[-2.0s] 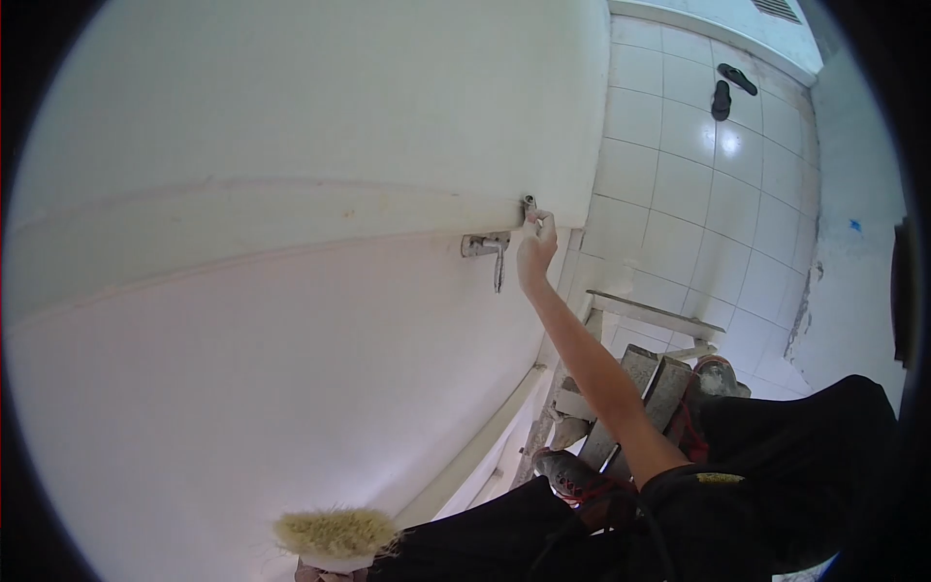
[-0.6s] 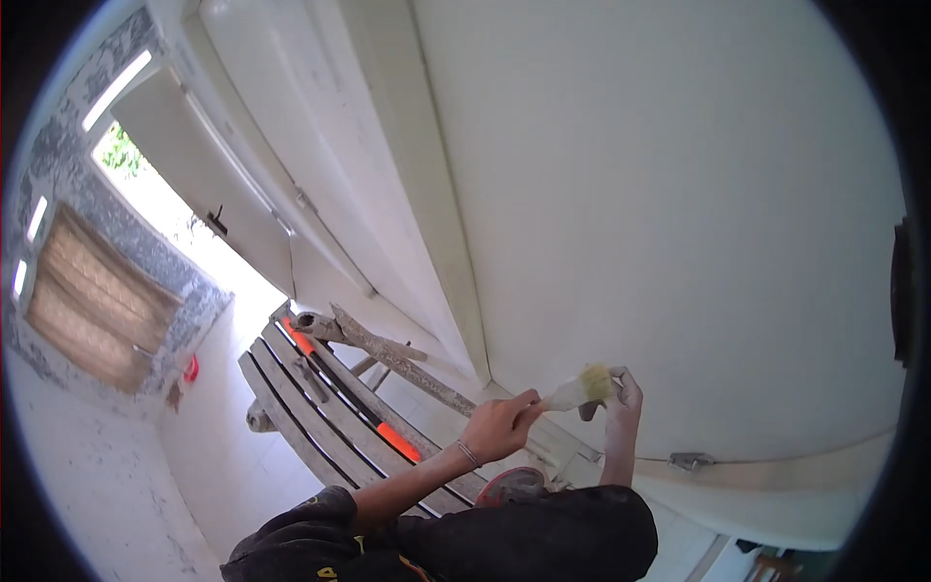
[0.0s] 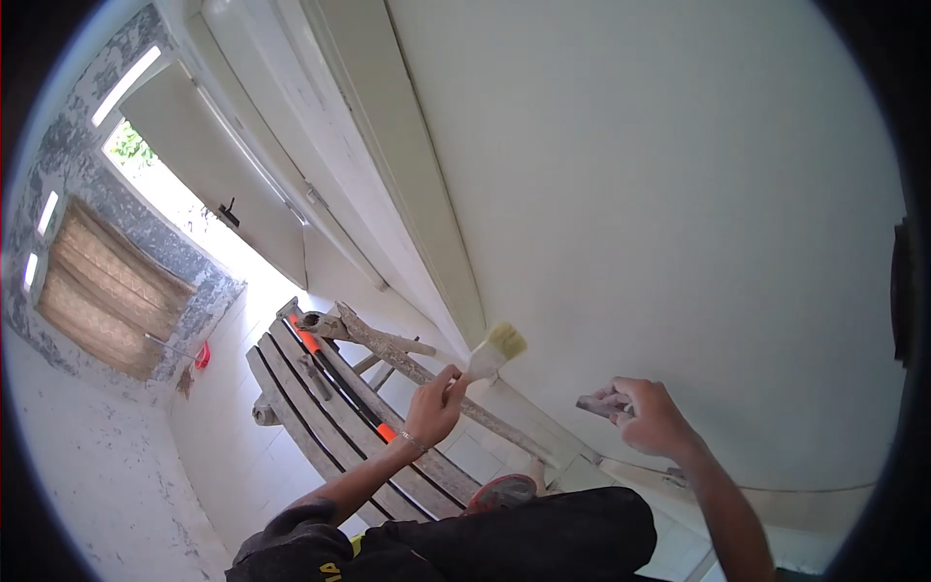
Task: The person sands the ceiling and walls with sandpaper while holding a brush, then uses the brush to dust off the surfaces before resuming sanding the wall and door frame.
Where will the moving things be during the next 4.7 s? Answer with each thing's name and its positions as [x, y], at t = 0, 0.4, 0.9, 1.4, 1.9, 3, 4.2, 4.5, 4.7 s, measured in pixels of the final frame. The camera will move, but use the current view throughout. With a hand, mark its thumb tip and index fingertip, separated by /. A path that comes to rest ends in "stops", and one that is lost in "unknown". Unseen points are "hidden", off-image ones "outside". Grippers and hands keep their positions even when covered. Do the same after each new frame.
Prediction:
paintbrush with yellow bristles: [484, 361] [399, 439] [350, 453] [378, 394] [404, 370] [412, 427] [348, 409] stops
folded piece of sandpaper: [601, 406] [574, 412] [606, 448] [619, 477] [570, 392] [546, 357] [459, 286] [443, 248] [455, 285]
left hand: [464, 382]/[460, 381] [386, 461]/[382, 461] [341, 468]/[344, 479] [365, 409]/[366, 426] [385, 379]/[382, 391] [394, 431]/[401, 420] [363, 409]/[362, 411] [356, 405]/[358, 411] [354, 404]/[359, 411]
right hand: [616, 421]/[598, 400] [585, 419]/[570, 404] [612, 457]/[607, 439] [619, 481]/[616, 471] [575, 395]/[568, 390] [551, 361]/[549, 355] [465, 300]/[464, 288] [445, 269]/[444, 256] [454, 291]/[455, 282]

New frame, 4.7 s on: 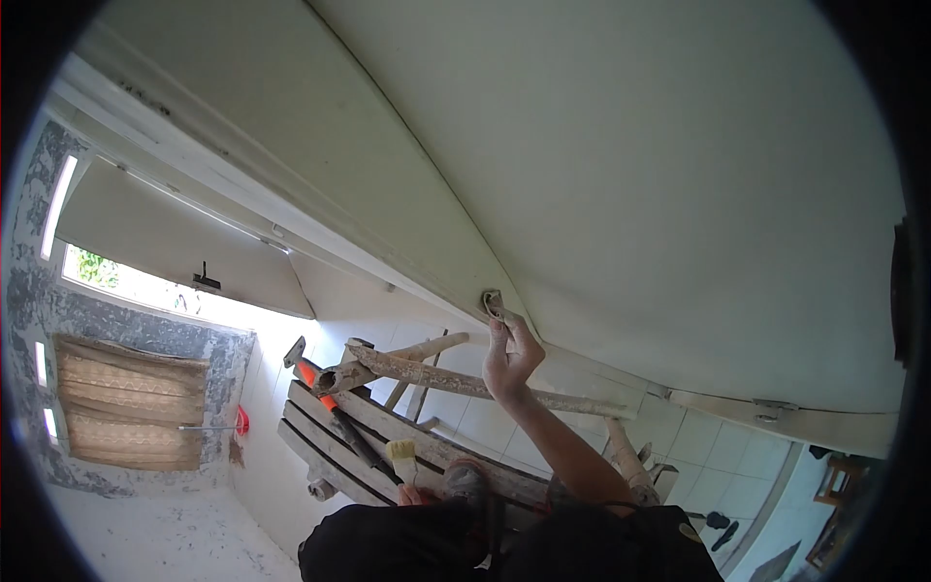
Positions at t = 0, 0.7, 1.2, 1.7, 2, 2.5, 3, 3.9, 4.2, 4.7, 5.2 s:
paintbrush with yellow bristles: [404, 467] [387, 393] [399, 397] [370, 407] [361, 409] [372, 410] [376, 407] [360, 410] [363, 412] [391, 456] [349, 466]
folded piece of sandpaper: [493, 304] [493, 301] [453, 267] [418, 283] [441, 306] [390, 273] [404, 257] [360, 254] [192, 157] [429, 400] [450, 387]
left hand: [413, 461]/[421, 465] [383, 412]/[403, 414] [394, 418]/[416, 420] [375, 433]/[402, 429] [369, 435]/[398, 432] [374, 433]/[404, 433] [378, 431]/[409, 435] [367, 433]/[395, 438] [369, 433]/[393, 442] [387, 470]/[387, 469] [205, 560]/outside
right hand: [495, 313]/[492, 301] [505, 318]/[498, 308] [479, 300]/[462, 283] [455, 293]/[408, 282] [466, 318]/[433, 313] [424, 282]/[385, 280] [424, 275]/[389, 273] [388, 275]/[360, 284] [239, 151]/[190, 185] [448, 404]/[439, 408] [462, 392]/[456, 392]

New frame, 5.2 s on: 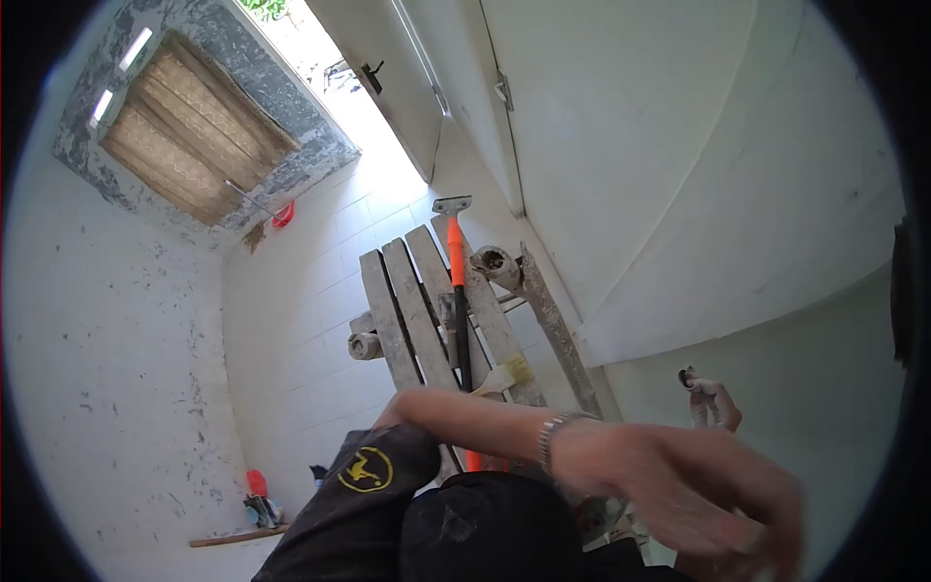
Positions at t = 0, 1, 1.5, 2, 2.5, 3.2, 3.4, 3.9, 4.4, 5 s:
paintbrush with yellow bristles: [500, 378] [500, 378] [500, 378] [500, 378] [500, 378] [526, 378] [511, 378] [639, 402] [647, 416] [652, 391]
folded piece of sandpaper: [689, 380] [709, 391] [703, 391] [700, 393] [695, 400] [660, 414] [650, 417] [657, 412] [642, 417] [660, 432]
left hand: [746, 550]/[764, 571] [773, 526]/[793, 550] [767, 528]/[786, 553] [769, 512]/[793, 543] [783, 479]/[792, 509] [511, 380]/[506, 367] [489, 394]/[484, 379] [587, 417]/[602, 406] [587, 415]/[607, 415] [599, 411]/[614, 401]
right hand: [698, 392]/[691, 388] [720, 401]/[715, 399] [705, 402]/[699, 399] [706, 406]/[702, 402] [696, 402]/[691, 400] [672, 420]/[670, 406] [665, 423]/[663, 411] [667, 416]/[665, 408] [651, 419]/[646, 420] [677, 435]/[674, 415]

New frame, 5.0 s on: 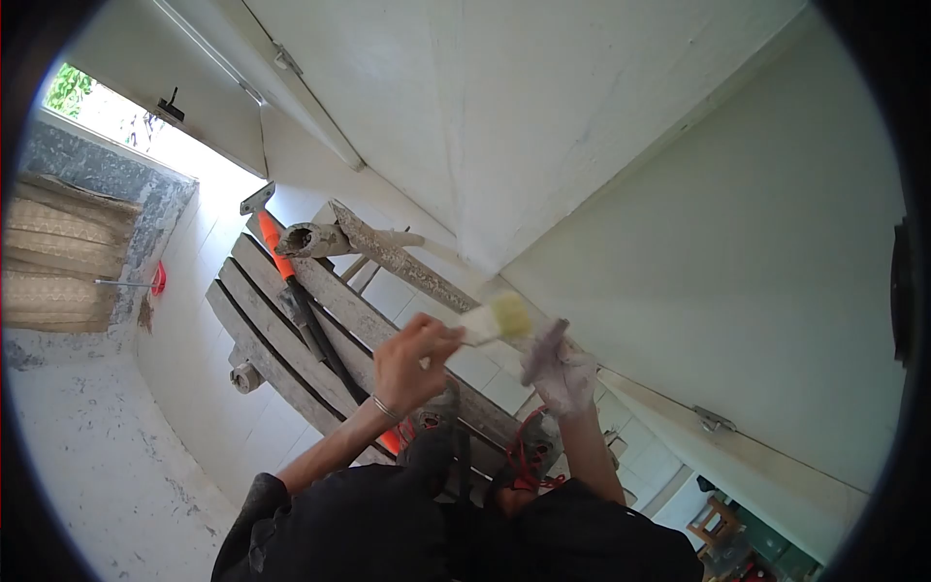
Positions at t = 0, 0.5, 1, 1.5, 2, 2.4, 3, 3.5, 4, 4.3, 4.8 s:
paintbrush with yellow bristles: [482, 324] [466, 312] [477, 307] [621, 456] [679, 455] [683, 500] [567, 330] [247, 53] [306, 74] [446, 38] [399, 115]
folded piece of sandpaper: [544, 349] [558, 348] [545, 345] [585, 354] [591, 359] [589, 360] [853, 364] hidden hidden hidden hidden
left hand: [455, 354]/[465, 338] [440, 340]/[437, 330] [499, 339]/[520, 320] [571, 484]/[570, 470] [612, 491]/[608, 477] [642, 496]/[636, 481] [532, 453]/[508, 469] unknown
right hand: [569, 344]/[553, 323] [575, 344]/[565, 325] [564, 340]/[556, 336] [603, 346]/[596, 333] [608, 351]/[602, 342] [604, 352]/[600, 345] [839, 378]/[842, 346] unknown

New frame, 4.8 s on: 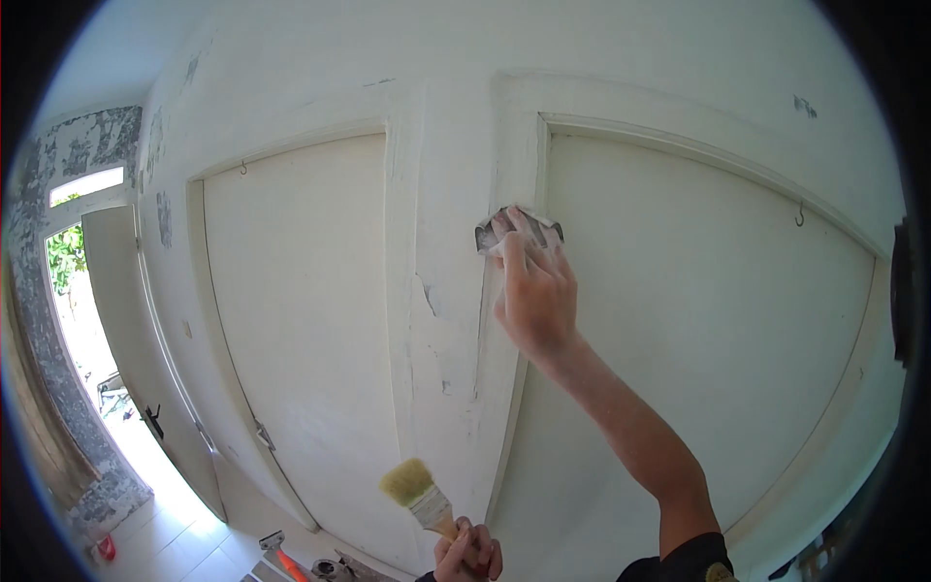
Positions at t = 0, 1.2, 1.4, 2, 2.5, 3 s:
paintbrush with yellow bristles: [429, 506] [424, 517] [423, 520] [418, 523] [435, 519] [437, 521]
folded piece of sandpaper: [518, 233] [512, 209] [510, 210] [508, 189] [518, 146] [512, 158]
right hand: [502, 258]/[503, 224] [500, 227]/[504, 219] [500, 231]/[505, 226] [497, 215]/[502, 203] [507, 178]/[512, 161] [505, 186]/[507, 162]

